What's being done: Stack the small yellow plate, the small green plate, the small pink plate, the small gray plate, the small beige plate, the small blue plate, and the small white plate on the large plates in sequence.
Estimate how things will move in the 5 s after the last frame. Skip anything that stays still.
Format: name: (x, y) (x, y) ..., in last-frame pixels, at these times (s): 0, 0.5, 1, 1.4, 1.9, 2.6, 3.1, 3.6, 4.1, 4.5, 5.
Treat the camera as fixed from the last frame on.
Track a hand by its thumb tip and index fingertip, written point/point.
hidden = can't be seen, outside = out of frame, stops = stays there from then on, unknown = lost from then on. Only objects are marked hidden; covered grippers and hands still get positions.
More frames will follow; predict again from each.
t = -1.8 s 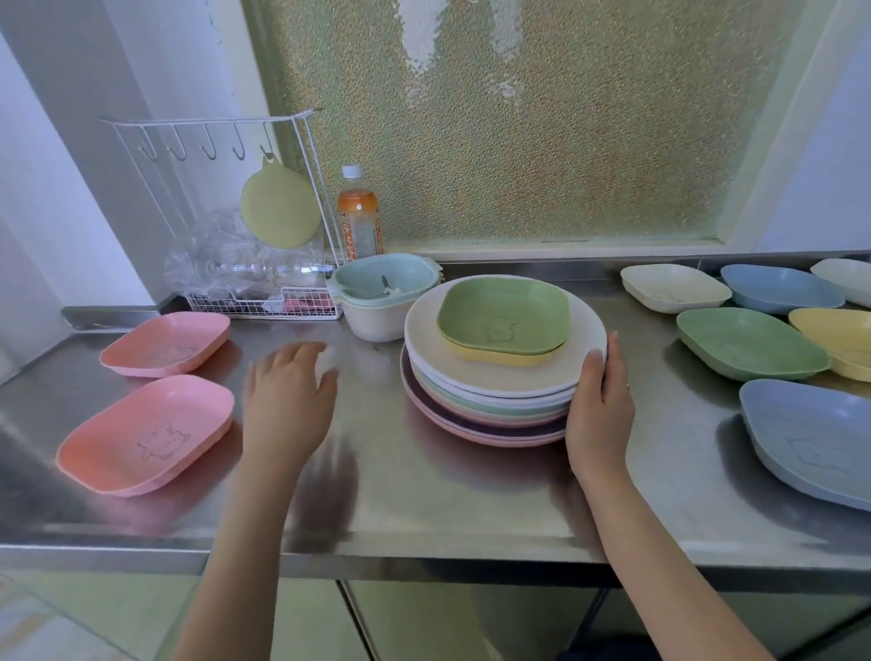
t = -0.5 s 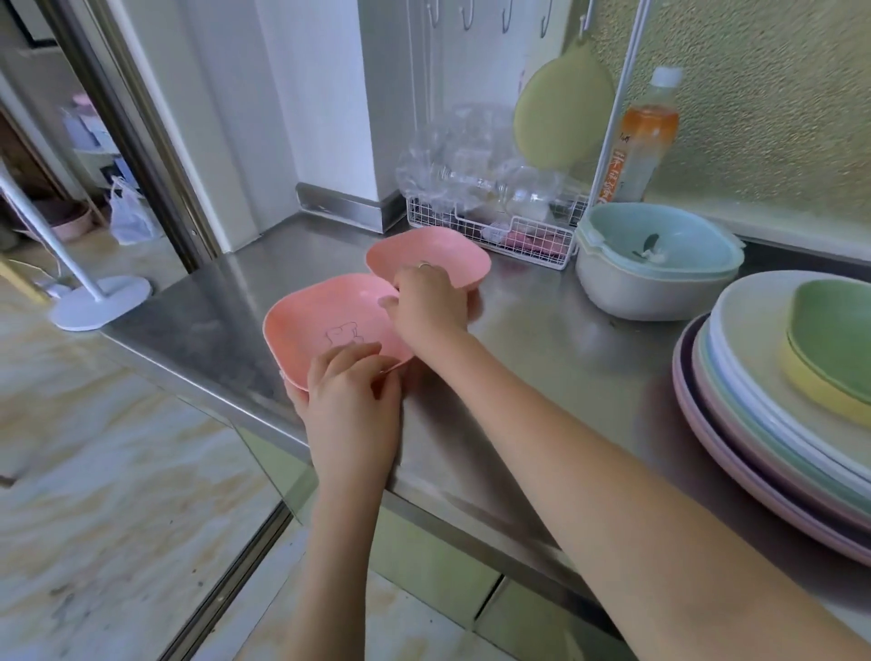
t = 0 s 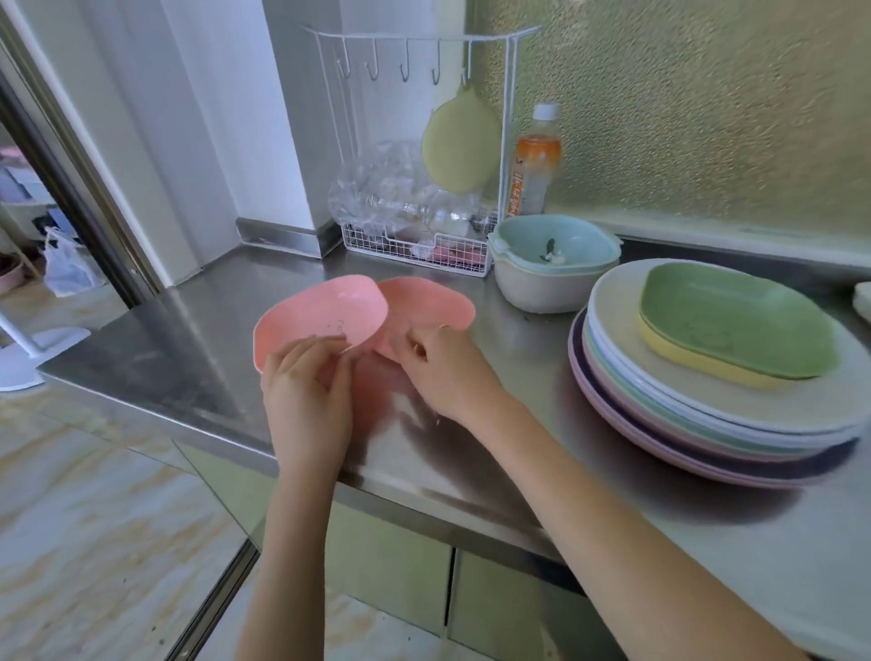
small pink plate: (320, 322) (444, 272) (586, 270) (565, 283) (723, 225) (760, 308) (731, 312) (860, 325) stops
small pink plate: (418, 313) (535, 272) (761, 310) (754, 310) (771, 322) (771, 322) (725, 357) (828, 369) stops
stack of large round plates: (721, 371) (721, 371) (721, 371) (721, 371) (721, 371) (721, 371) (721, 371) (698, 379) (804, 391) (816, 393) (816, 393)
left hand: (353, 351)/(353, 353) (449, 311)/(449, 330) (593, 315)/(575, 325) (576, 324)/(560, 337) (731, 288)/(699, 300) (796, 344)/(761, 355) (652, 281)/(669, 262) (589, 301)/(611, 303) (681, 307)/(714, 324) (680, 298)/(718, 320) (678, 296)/(702, 314)
right hand: (393, 334)/(410, 372) (549, 330)/(542, 324) (808, 356)/(783, 353) (770, 358)/(750, 364) (864, 334)/(818, 304) (862, 333)/(867, 297) (845, 335)/(831, 293) outside/(870, 361) outside outside outside

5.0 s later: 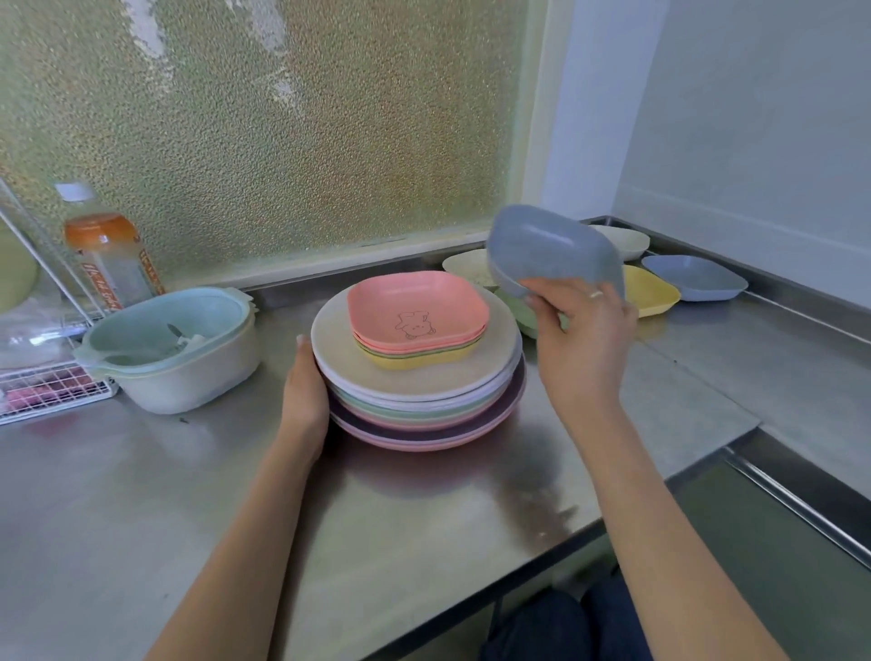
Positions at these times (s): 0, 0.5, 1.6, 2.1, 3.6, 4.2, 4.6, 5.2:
small gray plate: (554, 258) (414, 299) (416, 341) (416, 341) (416, 341) hidden hidden hidden
small green plate: (523, 313) (523, 313) (526, 260) (410, 295) (376, 329) (376, 329) (376, 329) hidden
small beige plate: (468, 266) (468, 266) (468, 266) (468, 266) (470, 212) (410, 281) (403, 293) (385, 312)
left hand: (303, 336)/(338, 338) (303, 335)/(339, 336) (300, 334)/(341, 337) (302, 335)/(338, 332) (302, 335)/(341, 347) (302, 334)/(341, 339) (291, 319)/(312, 308) (630, 281)/(639, 271)
right hand: (534, 293)/(522, 275) (423, 330)/(396, 324) (540, 291)/(535, 286) (474, 321)/(458, 316) (488, 233)/(476, 222) (374, 311)/(362, 302) (407, 299)/(388, 296) (648, 268)/(651, 254)

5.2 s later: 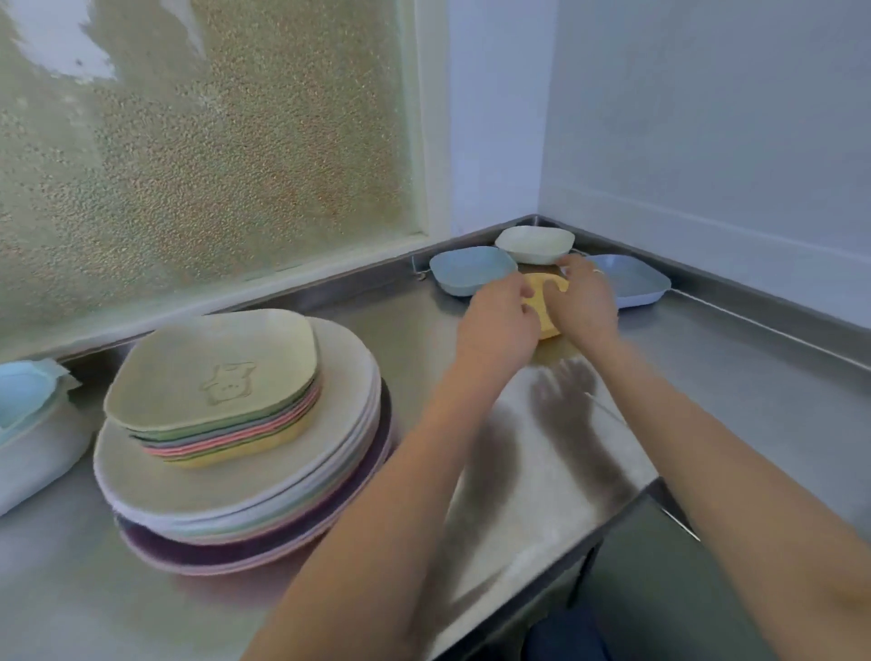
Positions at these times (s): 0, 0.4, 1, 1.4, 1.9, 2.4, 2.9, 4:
small white plate: (535, 244) (538, 236) (536, 240) (506, 268) (494, 299) (388, 258) (106, 401) outside
small yellow plate: (542, 303) (542, 303) (542, 303) (542, 303) (542, 303) (542, 303) (542, 303) (514, 390)
small blue plate: (472, 268) (473, 266) (457, 278) (425, 302) (412, 334) (434, 327) stops
left hand: (517, 306)/(530, 292) (517, 298)/(507, 263) (477, 295)/(491, 288) (445, 314)/(461, 301) (440, 362)/(448, 348) (379, 358)/(396, 329) (68, 393)/(87, 355) (102, 398)/(134, 352)
right hand: (551, 281)/(557, 263) (517, 253)/(530, 235) (525, 265)/(542, 255) (546, 283)/(528, 279) (507, 318)/(497, 320) (462, 289)/(449, 291) (284, 381)/(271, 383) (424, 428)/(431, 382)

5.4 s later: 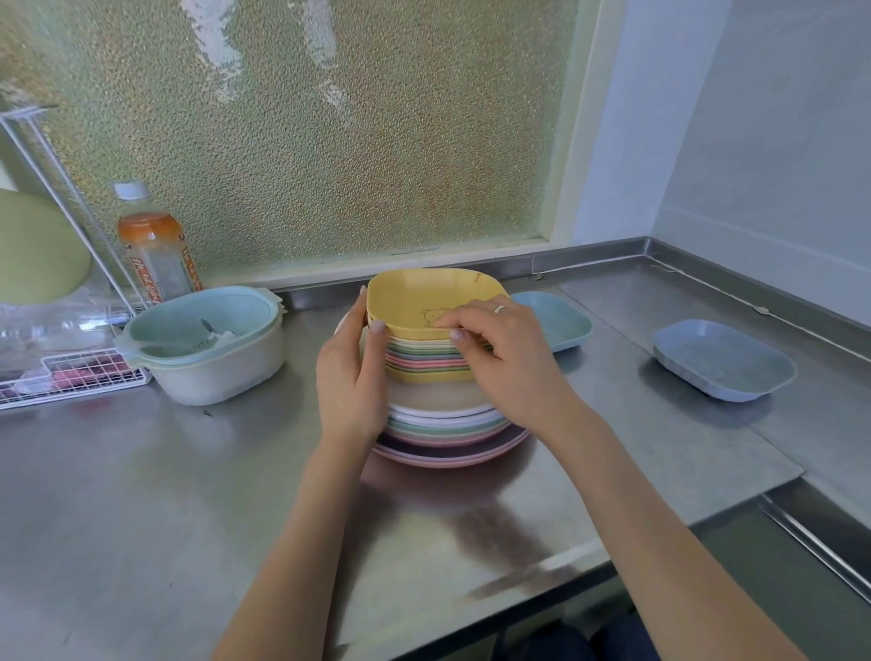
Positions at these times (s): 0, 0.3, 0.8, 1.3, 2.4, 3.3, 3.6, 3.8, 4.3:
small yellow plate: (435, 301) (436, 299) (449, 334) (449, 334) (449, 334) (449, 334) (449, 334) (449, 334) hidden
small blue plate: (551, 319) (551, 319) (546, 317) (546, 294) (434, 292) stops
small gray plate: (723, 358) (723, 358) (723, 358) (723, 358) (723, 358) (594, 325) (585, 291) (568, 259) (469, 254)
right hand: (454, 329)/(432, 324) (456, 323)/(437, 306) (562, 365)/(540, 347) (557, 312)/(548, 310) (459, 312)/(437, 285) (608, 385)/(577, 355) (591, 360)/(570, 327) (576, 336)/(555, 302) (494, 325)/(460, 297)

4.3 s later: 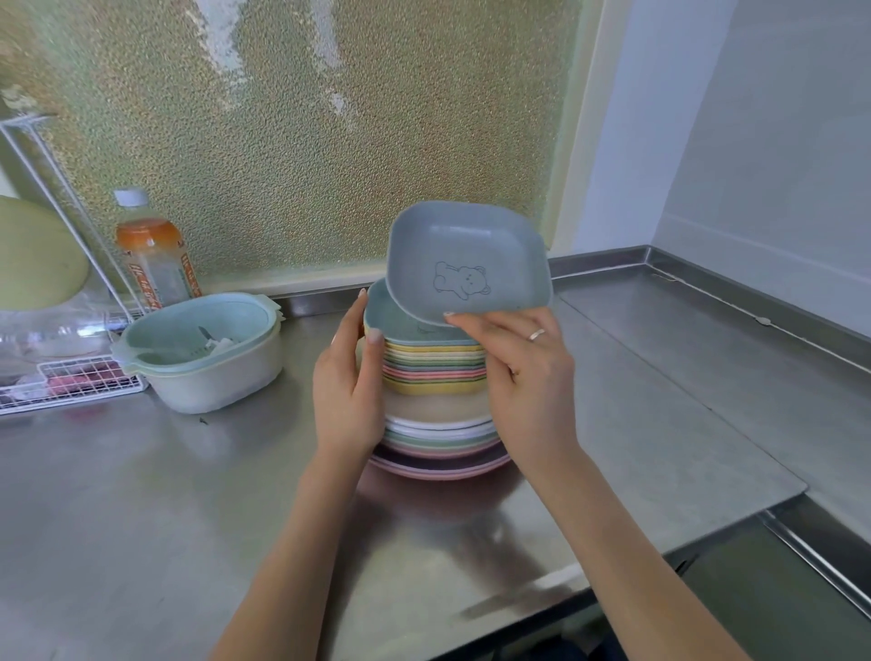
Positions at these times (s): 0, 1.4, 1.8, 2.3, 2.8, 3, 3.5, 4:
small gray plate: (468, 264) (439, 304) (428, 298) (374, 263) (368, 257) stops
stack of large round plates: (438, 409) (438, 409) (429, 392) (377, 337) (371, 326) stops
left hand: (376, 330)/(372, 291) (342, 329)/(323, 300) (331, 368)/(313, 346) (293, 324)/(279, 307) (292, 323)/(281, 305) (277, 354)/(243, 316) (258, 369)/(228, 355) (320, 278)/(307, 247)
right hand: (493, 336)/(458, 309) (535, 349)/(549, 330) (519, 356)/(533, 335) (452, 309)/(465, 296) (445, 302)/(460, 290) (445, 301)/(461, 291) (440, 303)/(457, 291) (432, 275)/(424, 267)

